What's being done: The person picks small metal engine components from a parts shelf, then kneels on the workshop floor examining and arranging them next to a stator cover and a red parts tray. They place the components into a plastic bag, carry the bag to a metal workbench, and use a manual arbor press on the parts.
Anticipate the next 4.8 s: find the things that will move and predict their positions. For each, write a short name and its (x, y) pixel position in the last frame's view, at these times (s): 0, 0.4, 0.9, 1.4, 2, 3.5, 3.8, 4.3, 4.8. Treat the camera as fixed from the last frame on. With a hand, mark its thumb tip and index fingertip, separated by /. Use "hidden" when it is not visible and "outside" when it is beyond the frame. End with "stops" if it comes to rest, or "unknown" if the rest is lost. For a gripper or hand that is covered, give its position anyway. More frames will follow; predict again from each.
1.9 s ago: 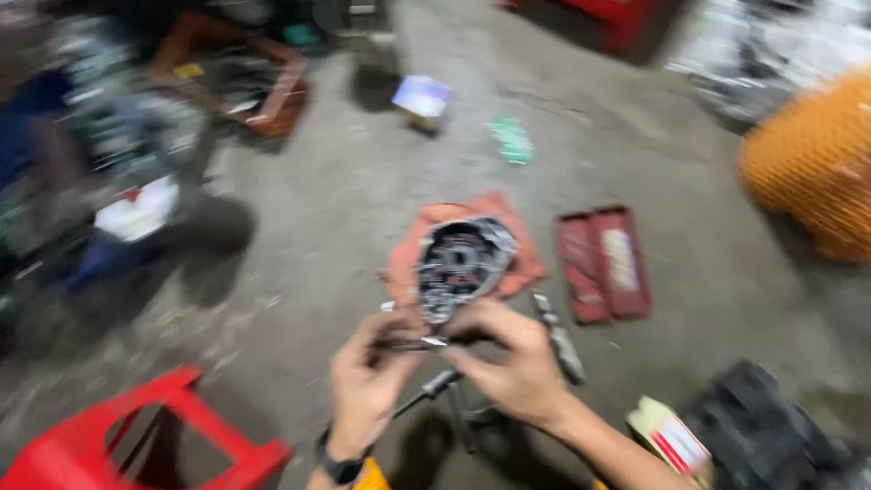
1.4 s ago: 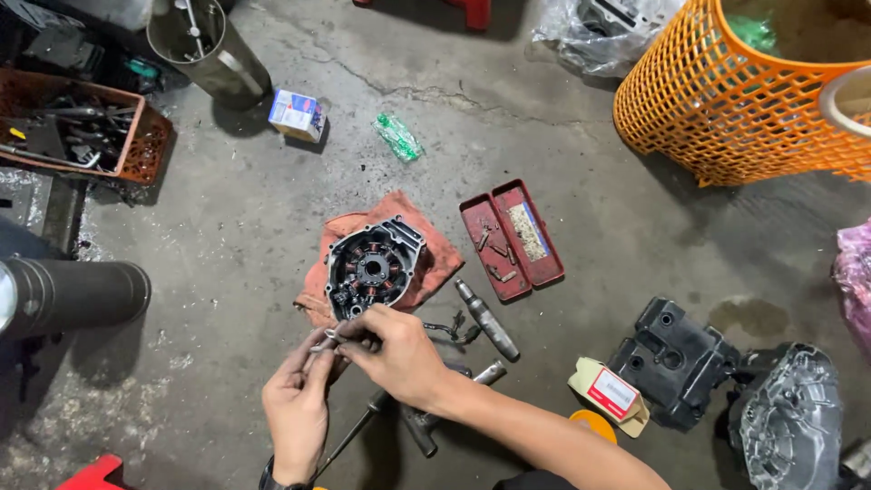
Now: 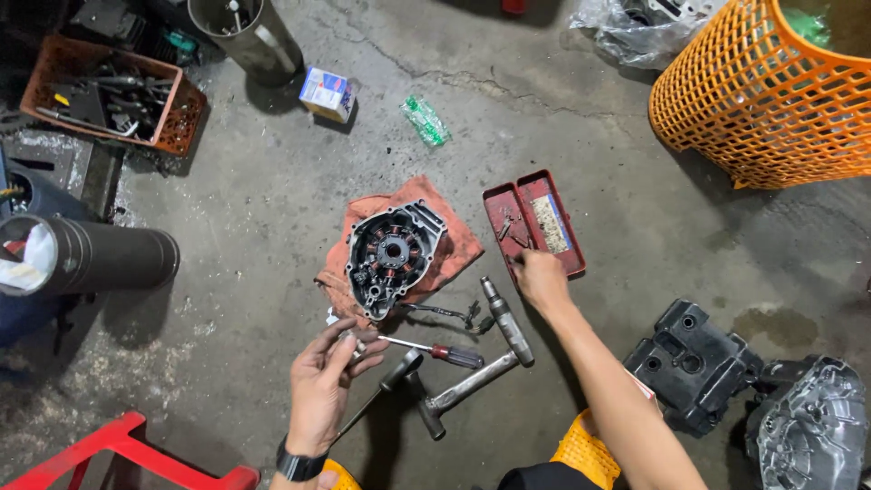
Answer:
small silver metal socket: (357, 348) (352, 352) (356, 353) (353, 357) (345, 357) (355, 359) (360, 356) (369, 333) (433, 273)
dark steel driver bit: hidden hidden hidden hidden (539, 259) (515, 249) (529, 264) (487, 267) (440, 270)
left hand: (348, 340)/(356, 321) (343, 345)/(351, 326) (348, 348)/(356, 327) (345, 351)/(355, 330) (338, 354)/(348, 332) (347, 355)/(358, 332) (352, 353)/(362, 333) (366, 336)/(372, 315) (426, 284)/(437, 275)
right hand: (515, 265)/(523, 259) (557, 260)/(565, 256) (520, 246)/(527, 246) (516, 233)/(516, 228) (552, 262)/(549, 252) (526, 265)/(525, 255) (537, 272)/(528, 263) (520, 257)/(534, 244) (441, 293)/(436, 274)

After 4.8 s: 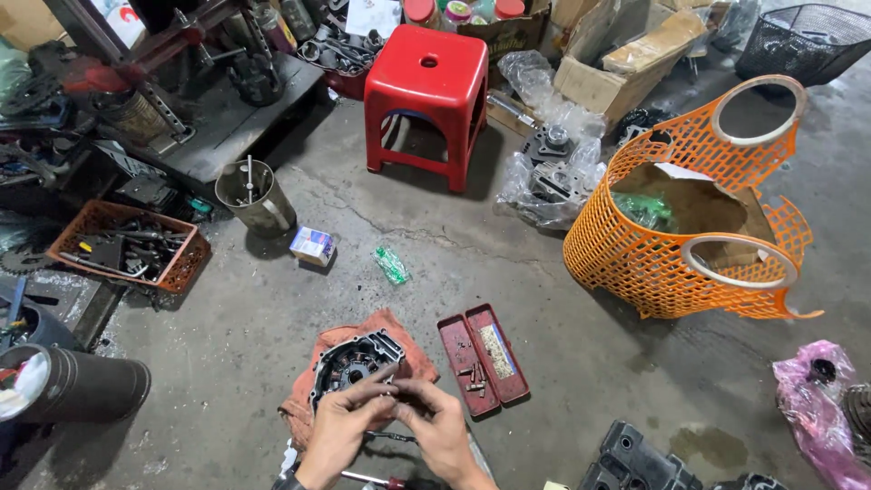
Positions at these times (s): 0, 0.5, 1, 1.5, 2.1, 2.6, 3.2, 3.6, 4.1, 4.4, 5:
small silver metal socket: (389, 391) (394, 411) (420, 422) (516, 396) (501, 379) (489, 381) (479, 388) (475, 388) (478, 387) (471, 378) hidden
left hand: (383, 401)/(394, 393) (390, 411)/(393, 402) (384, 413)/(380, 413) (382, 412)/(373, 381) (381, 419)/(373, 387) (381, 418)/(375, 387) (383, 417)/(378, 389) (381, 417)/(379, 390) (383, 416)/(384, 397) (371, 410)/(378, 398) (332, 401)/(341, 400)
right hand: (395, 409)/(392, 391) (396, 425)/(390, 414) (422, 431)/(419, 421) (512, 400)/(518, 394) (497, 382)/(501, 373) (489, 392)/(490, 378) (482, 394)/(484, 388) (482, 402)/(491, 396) (482, 388)/(488, 378) (472, 379)/(474, 375) (469, 412)/(465, 403)

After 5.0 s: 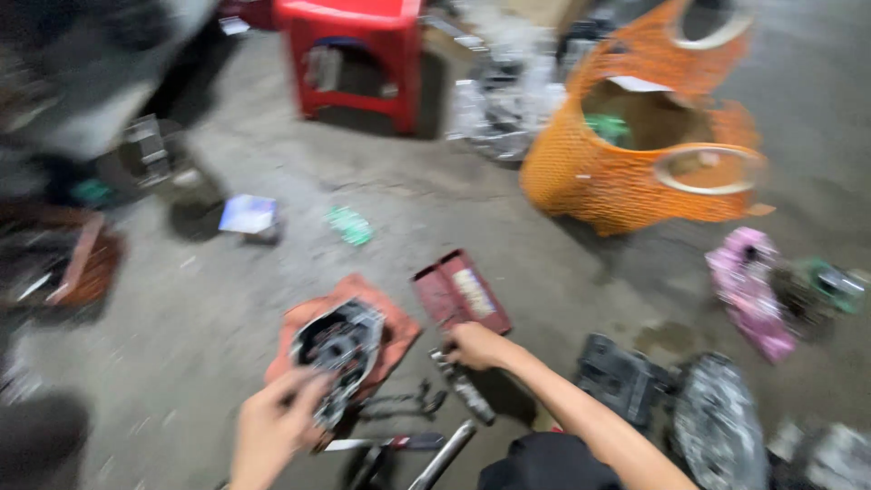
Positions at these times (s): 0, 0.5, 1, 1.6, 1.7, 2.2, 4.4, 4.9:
right hand: (451, 361)/(446, 352) (459, 339)/(456, 327) outside unknown

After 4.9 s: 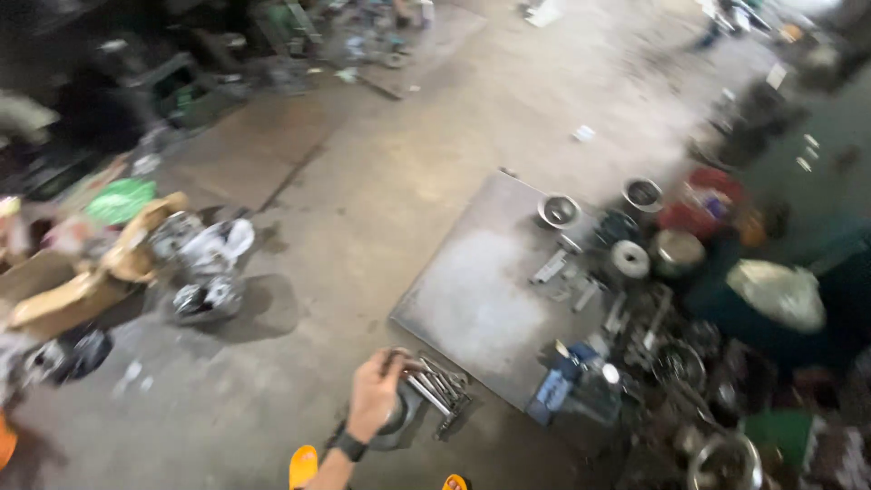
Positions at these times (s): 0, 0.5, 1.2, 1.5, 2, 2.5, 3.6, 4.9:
dark steel driver bit: hidden hidden hidden hidden (385, 288) (417, 221) (353, 351) (435, 389)
dirty olive-brown rag: (656, 455) (448, 387) (89, 458) (289, 417) (513, 430) (505, 407) (357, 416) outside
left hand: (401, 361)/(408, 358) (421, 389)/(430, 371) (270, 437)/(268, 412) (316, 416)/(316, 400) (366, 288)/(388, 288) (399, 247)/(434, 261) (355, 363)/(363, 371) (430, 401)/(438, 392)

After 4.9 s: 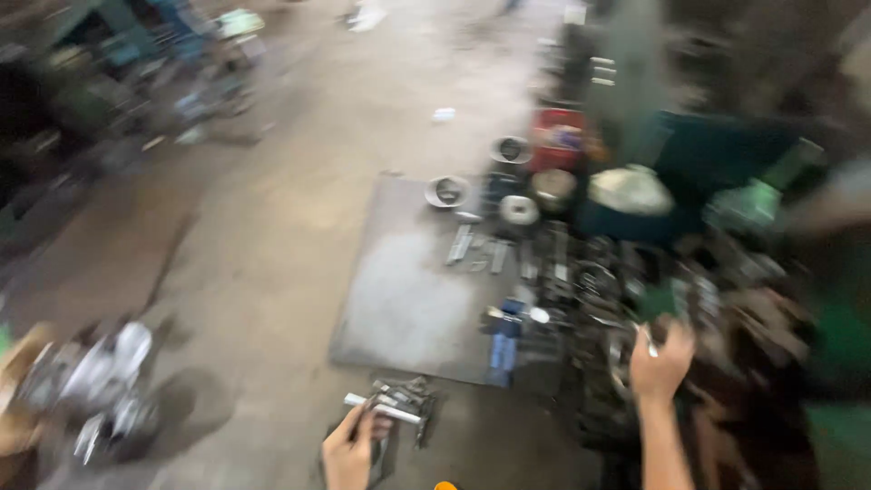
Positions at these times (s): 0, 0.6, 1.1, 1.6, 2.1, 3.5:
dark steel driver bit: (370, 403) outside outside outside outside outside
left hand: (369, 416)/(374, 404) outside outside outside outside outside
right hand: (640, 330)/(656, 322) (244, 487)/(229, 479) outside outside outside outside

